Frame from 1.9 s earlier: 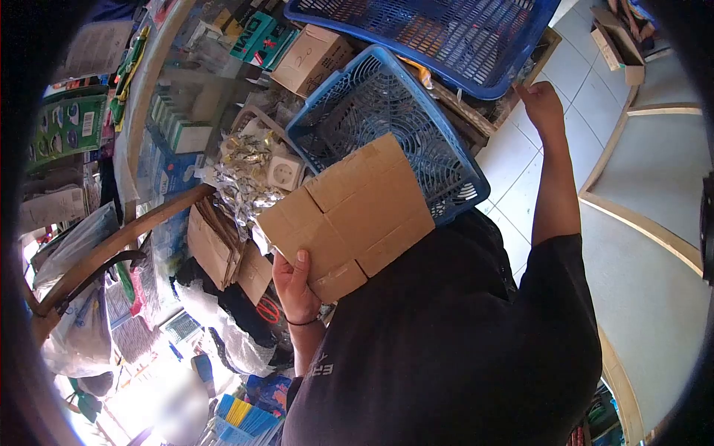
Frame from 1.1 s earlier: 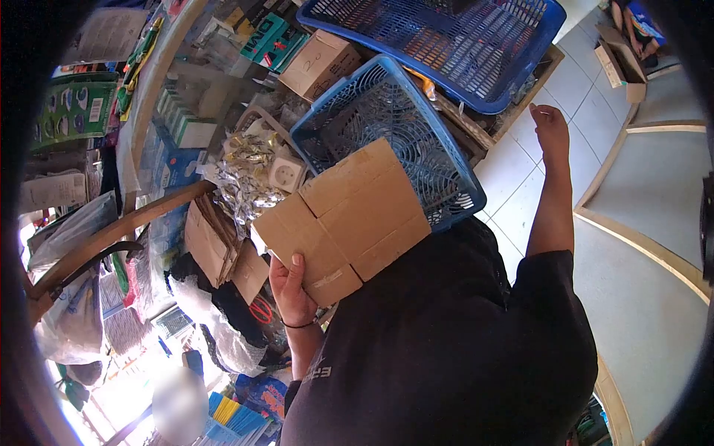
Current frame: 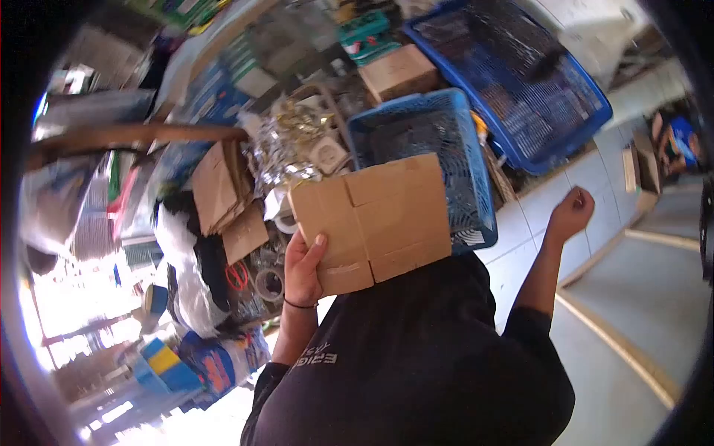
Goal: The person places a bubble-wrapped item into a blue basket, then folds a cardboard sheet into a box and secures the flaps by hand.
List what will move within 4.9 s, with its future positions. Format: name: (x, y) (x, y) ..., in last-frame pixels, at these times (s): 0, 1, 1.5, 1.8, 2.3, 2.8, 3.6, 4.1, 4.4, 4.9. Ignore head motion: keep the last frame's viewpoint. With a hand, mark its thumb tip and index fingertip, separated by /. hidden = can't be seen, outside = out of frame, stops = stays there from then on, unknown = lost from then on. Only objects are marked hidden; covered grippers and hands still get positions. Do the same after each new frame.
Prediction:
brown cardboard box: (373, 225) (324, 223) (299, 226) (305, 226) (312, 223) (311, 221) (297, 222) (290, 211) (295, 200) (350, 185)
left hand: (320, 236)/(322, 216) (280, 260)/(300, 240) (263, 261)/(283, 237) (264, 255)/(287, 232) (269, 250)/(294, 232) (273, 248)/(294, 230) (273, 249)/(289, 232) (284, 247)/(289, 232) (285, 248)/(286, 235) (308, 224)/(309, 205)
right hand: (573, 186)/(579, 186) (383, 150)/(382, 128) (324, 272)/(303, 258) (327, 271)/(306, 251) (327, 258)/(322, 251) (334, 253)/(320, 252) (323, 259)/(317, 247) (326, 252)/(326, 236) (330, 272)/(328, 257) (490, 206)/(497, 191)

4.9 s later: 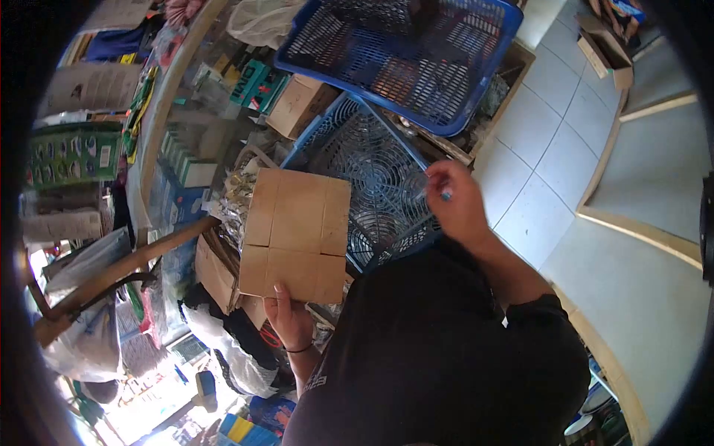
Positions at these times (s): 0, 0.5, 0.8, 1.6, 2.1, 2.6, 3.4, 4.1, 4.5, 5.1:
brown cardboard box: (296, 235) (307, 229) (301, 236) (300, 232) (300, 231) (300, 232) (301, 230) (300, 233) (295, 239) (300, 256)
left hand: (273, 286)/(271, 268) (276, 276)/(277, 260) (278, 284)/(277, 268) (277, 278)/(276, 264) (276, 278)/(277, 264) (276, 278)/(277, 264) (279, 277)/(279, 262) (277, 280)/(275, 264) (273, 287)/(271, 271) (282, 305)/(279, 287)
right hand: (431, 188)/(429, 171) (500, 126)/(501, 99) (497, 118)/(500, 85) (495, 120)/(490, 92) (494, 119)/(490, 94) (495, 118)/(488, 96) (495, 120)/(490, 103) (498, 109)/(503, 84) (492, 118)/(502, 88) (488, 128)/(498, 95)

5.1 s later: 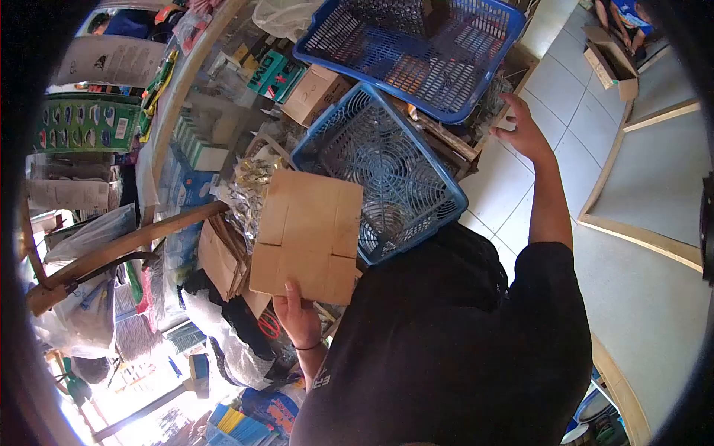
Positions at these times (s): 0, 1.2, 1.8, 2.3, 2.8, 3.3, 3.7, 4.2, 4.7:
brown cardboard box: (307, 236) (265, 320) (254, 367) (265, 347) (260, 349) (267, 365) (267, 370) (257, 371) (249, 378)
left hand: (285, 283)/(283, 267) (257, 348)/(256, 331) (265, 409)/(241, 354) (301, 381)/(251, 345) (266, 373)/(255, 349) (269, 381)/(253, 352) (269, 387)/(247, 361) (257, 380)/(245, 376) (264, 387)/(252, 388)
right hand: (492, 125)/(502, 94) (280, 293)/(266, 260) (278, 371)/(238, 329) (273, 349)/(254, 312) (255, 332)/(238, 291) (266, 371)/(242, 321) (271, 372)/(245, 328) (278, 366)/(237, 343) (264, 368)/(226, 356)

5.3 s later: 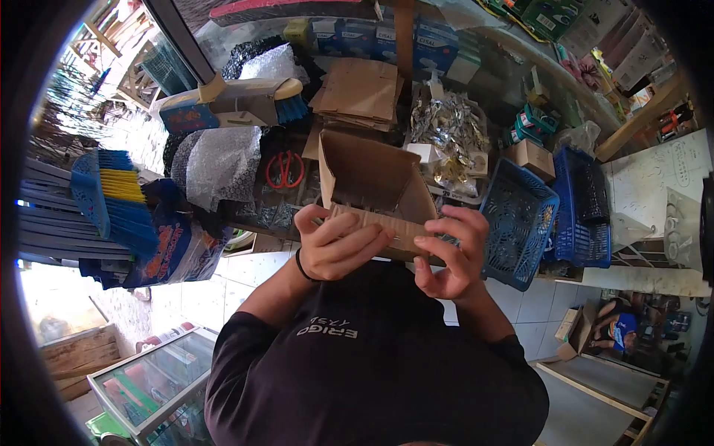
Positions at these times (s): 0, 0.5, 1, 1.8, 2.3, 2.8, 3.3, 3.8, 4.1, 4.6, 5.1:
brown cardboard box: (377, 198) (392, 209) (398, 251) (397, 242) (397, 235) (398, 236) (398, 237) (397, 240) (395, 243) (403, 245) (403, 232)
left hand: (369, 240)/(385, 235) (361, 222)/(362, 218) (373, 259)/(377, 249) (380, 242)/(381, 235) (380, 234)/(379, 229) (382, 234)/(383, 229) (385, 237)/(384, 232) (383, 237)/(384, 233) (384, 241)/(385, 235) (391, 242)/(394, 235) (386, 239)/(389, 228)
right hand: (417, 256)/(423, 240) (388, 281)/(379, 268) (386, 276)/(389, 257) (382, 257)/(392, 246) (377, 241)/(389, 235) (385, 248)/(394, 236) (380, 245)/(392, 237) (390, 248)/(396, 238) (387, 252)/(389, 240) (398, 262)/(402, 249) (392, 251)/(398, 242)

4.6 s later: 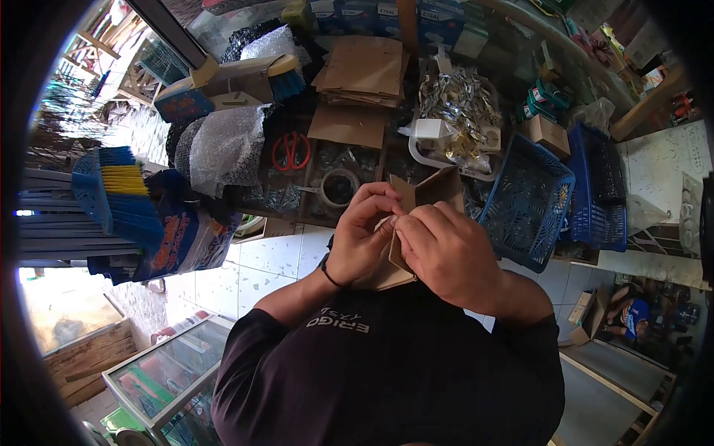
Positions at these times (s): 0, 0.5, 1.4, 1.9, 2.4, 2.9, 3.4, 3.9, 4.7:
brown cardboard box: (413, 223) (413, 209) (411, 193) (416, 191) (395, 216) (392, 212) (391, 211) (384, 201) (383, 207)
left hand: (400, 220)/(403, 212) (395, 218)/(397, 205) (383, 194)/(387, 188) (383, 198)/(391, 184) (371, 193)/(389, 190) (371, 197)/(386, 189) (377, 197)/(389, 184) (385, 211)/(387, 191) (382, 207)/(389, 190)
right hand: (407, 241)/(411, 227) (401, 230)/(406, 220) (389, 266)/(402, 213) (386, 223)/(396, 216) (407, 192)/(411, 181) (399, 192)/(403, 182) (403, 198)/(407, 187) stops

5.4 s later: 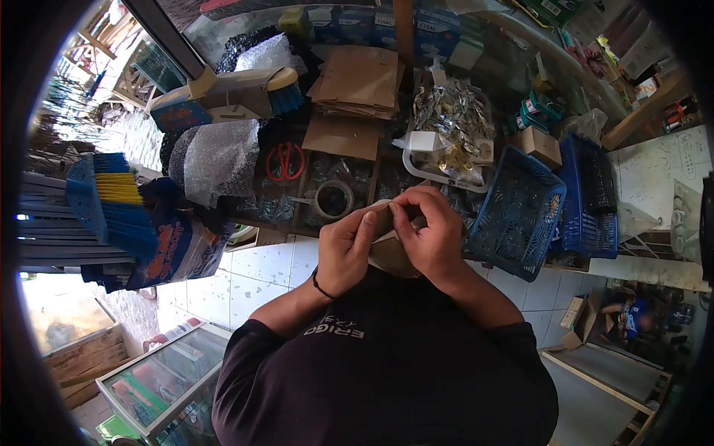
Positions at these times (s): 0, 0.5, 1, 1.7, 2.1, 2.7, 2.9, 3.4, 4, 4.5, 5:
brown cardboard box: (390, 229) (390, 230) (389, 231) (387, 218) (380, 221) (383, 220) (390, 213) (396, 221) (393, 240) (400, 254) (405, 254)
left hand: (373, 214)/(383, 205) (372, 215)/(382, 202) (369, 215)/(378, 203) (379, 232)/(385, 207) (378, 237)/(386, 213) (352, 206)/(360, 197) (331, 192)/(353, 188) (330, 160)/(349, 163) (355, 221)/(372, 214) (371, 281)/(390, 247) (380, 254)/(379, 237)
right hand: (396, 208)/(403, 199) (393, 209)/(402, 201) (394, 213)/(398, 205) (395, 215)/(398, 206) (395, 219)/(401, 210) (400, 239)/(412, 218) (420, 249)/(440, 211) (430, 228)/(439, 182) (450, 207)/(429, 190) (439, 202)/(426, 203) (428, 215)/(425, 213)

